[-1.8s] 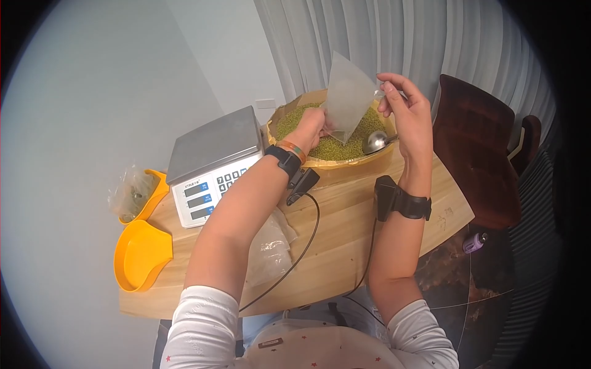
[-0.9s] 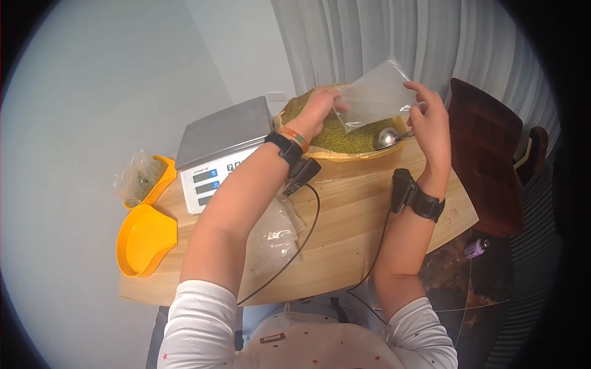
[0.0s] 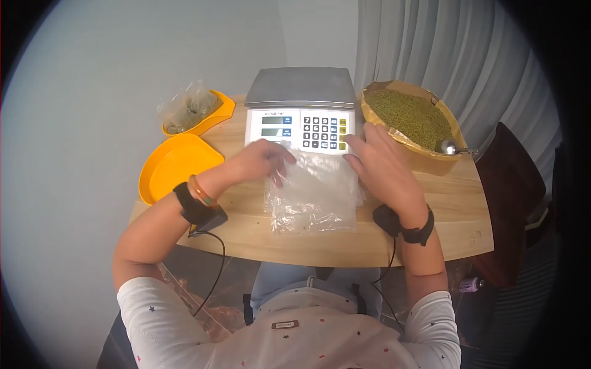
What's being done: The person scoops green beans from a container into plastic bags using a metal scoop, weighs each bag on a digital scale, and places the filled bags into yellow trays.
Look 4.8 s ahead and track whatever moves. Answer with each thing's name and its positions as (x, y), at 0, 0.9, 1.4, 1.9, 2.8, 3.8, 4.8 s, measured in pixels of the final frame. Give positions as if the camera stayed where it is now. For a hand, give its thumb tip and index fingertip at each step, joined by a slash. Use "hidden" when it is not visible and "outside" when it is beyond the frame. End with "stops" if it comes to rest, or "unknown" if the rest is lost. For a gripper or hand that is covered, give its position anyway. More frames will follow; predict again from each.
clear plastic bag: (316, 177) (312, 193) stops
clear plastic bag of green beans: hidden hidden (208, 101) (203, 87) (386, 54) (427, 94) (436, 101)
left hand: (279, 161)/(292, 162) (204, 84)/(203, 83) (204, 81)/(200, 86) (194, 60)/(195, 65) (390, 1)/(390, 15) (399, 78)/(399, 87) (407, 97)/(408, 108)
right hand: (348, 160)/(350, 144) (304, 216)/(290, 185) (329, 188)/(311, 155) (362, 169)/(346, 133) (371, 94)/(364, 75) (442, 103)/(447, 95) (470, 90)/(464, 87)

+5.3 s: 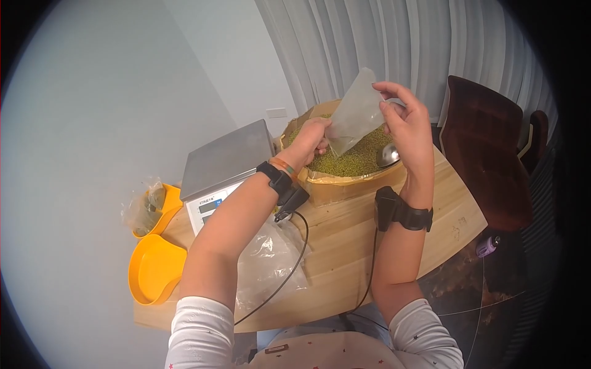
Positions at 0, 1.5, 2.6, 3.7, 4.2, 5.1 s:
clear plastic bag of green beans: (356, 113) (261, 255) (273, 260) stops
clear plastic bag of green beans: hidden (131, 230) (142, 196) (135, 192) (160, 158) (331, 117)
left hand: (327, 119)/(333, 128) (226, 271)/(237, 258) (161, 189)/(158, 180) (124, 166)/(128, 169) (148, 103)/(157, 112) (308, 88)/(312, 99)
right hand: (382, 105)/(374, 87) (247, 271)/(228, 245) (261, 289)/(243, 263) (250, 292)/(224, 260) (215, 218)/(220, 183) (357, 136)/(361, 129)

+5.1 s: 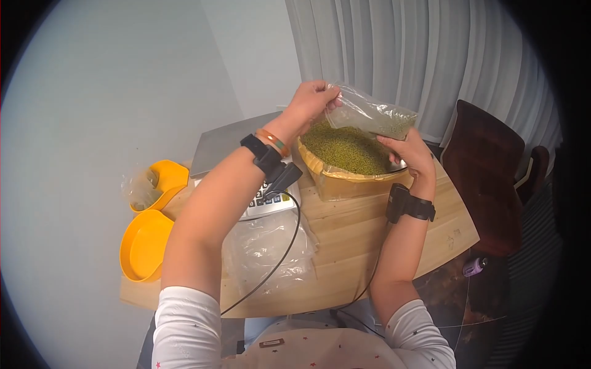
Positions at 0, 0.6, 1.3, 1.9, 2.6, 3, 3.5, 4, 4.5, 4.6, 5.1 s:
clear plastic bag of green beans: (369, 113) (376, 125) (375, 120) (382, 120) (334, 119) (261, 215) (269, 243) (277, 249) stops
clear plastic bag of green beans: hidden hidden hidden hidden hidden hidden hidden hidden (145, 186) (144, 186) (140, 174)
left hand: (339, 87)/(341, 98) (344, 116)/(348, 125) (344, 120)/(349, 129) (347, 117)/(352, 125) (288, 109)/(274, 87) (220, 212)/(231, 212) (230, 242)/(237, 239) (143, 177)/(142, 175) (144, 179)/(141, 183) (140, 176)/(139, 181) (125, 149)/(129, 156)
right hand: (377, 138)/(381, 133) (394, 127)/(397, 119) (406, 120)/(406, 107) (409, 122)/(409, 110) (378, 130)/(379, 100) (297, 214)/(279, 195) (265, 281)/(246, 249) (263, 280)/(247, 249) (264, 281)/(246, 249) (265, 281)/(245, 248) (260, 284)/(238, 245)

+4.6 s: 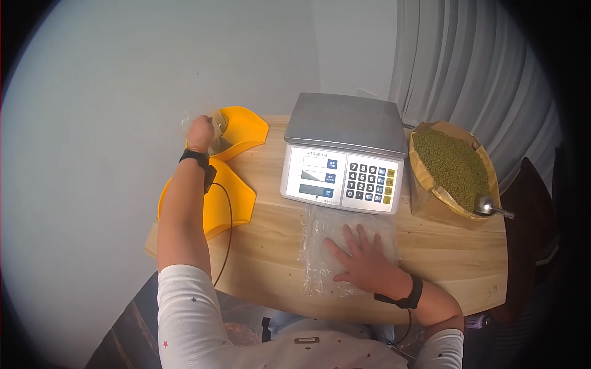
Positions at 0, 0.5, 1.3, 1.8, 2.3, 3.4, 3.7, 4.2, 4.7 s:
clear plastic bag of green beans: (213, 130) (218, 117) (458, 121) (496, 143) (491, 157) (486, 157) (487, 158) (493, 162) (434, 169)
left hand: (212, 118)/(208, 123) (207, 81)/(209, 91) (482, 64)/(475, 85) (494, 110)/(486, 119) (480, 134)/(477, 142) (464, 146)/(463, 159) (466, 146)/(465, 159) (480, 140)/(480, 119) (415, 156)/(421, 160)
right hand: (335, 281)/(329, 241) (342, 289)/(334, 242) (449, 162)/(441, 143) (507, 175)/(508, 168) (507, 181)/(511, 178) (519, 186)/(523, 172) (520, 186)/(524, 173) (519, 199)/(529, 175) (479, 209)/(478, 167)

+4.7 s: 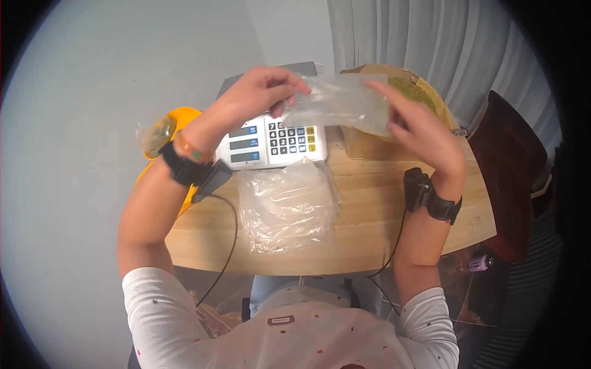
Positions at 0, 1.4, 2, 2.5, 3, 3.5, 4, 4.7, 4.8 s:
clear plastic bag of green beans: (336, 101) (290, 205) stops
clear plastic bag of green beans: hidden (152, 140) (154, 139) (172, 108) (307, 64) (384, 60) (401, 68) (409, 75) (412, 76)
left hand: (294, 92)/(307, 95) (146, 132)/(140, 129) (138, 124)/(143, 129) (152, 78)/(158, 85) (274, 4)/(291, 21) (366, 24)/(364, 34) (381, 56)/(384, 62) (391, 78)/(396, 85) (393, 79)/(397, 86)
right hand: (398, 124)/(374, 80) (285, 241)/(258, 204) (285, 241)/(258, 204) (280, 237)/(253, 191) (302, 120)/(300, 104) (404, 85)/(400, 82) (421, 89)/(427, 86) (437, 82)/(443, 71) (441, 83)/(446, 72)

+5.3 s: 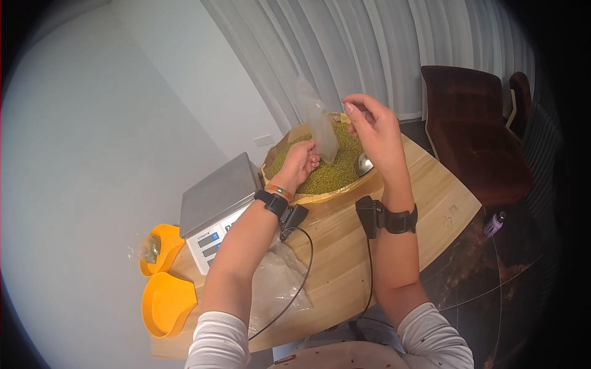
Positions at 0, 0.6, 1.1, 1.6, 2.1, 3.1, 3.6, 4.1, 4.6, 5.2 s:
clear plastic bag of green beans: (318, 122) (335, 121) (290, 138) (252, 275) (268, 285) stops
clear plastic bag of green beans: hidden hidden hidden hidden (136, 260) (149, 242) (143, 236) (154, 214) (233, 154) (332, 112)
left hand: (313, 140)/(317, 144) (313, 138)/(317, 144) (246, 160)/(235, 135) (210, 288)/(219, 268) (185, 275)/(190, 267) (148, 234)/(149, 243) (125, 217)/(132, 218) (128, 180)/(145, 179) (201, 112)/(225, 118) (305, 107)/(310, 118)
right hand: (345, 107)/(345, 105) (348, 116)/(351, 97) (327, 138)/(314, 109) (260, 264)/(242, 244) (266, 324)/(239, 295) (265, 323)/(238, 295) (263, 324)/(234, 296) (234, 271)/(227, 240) (264, 177)/(258, 163) (353, 124)/(356, 115)

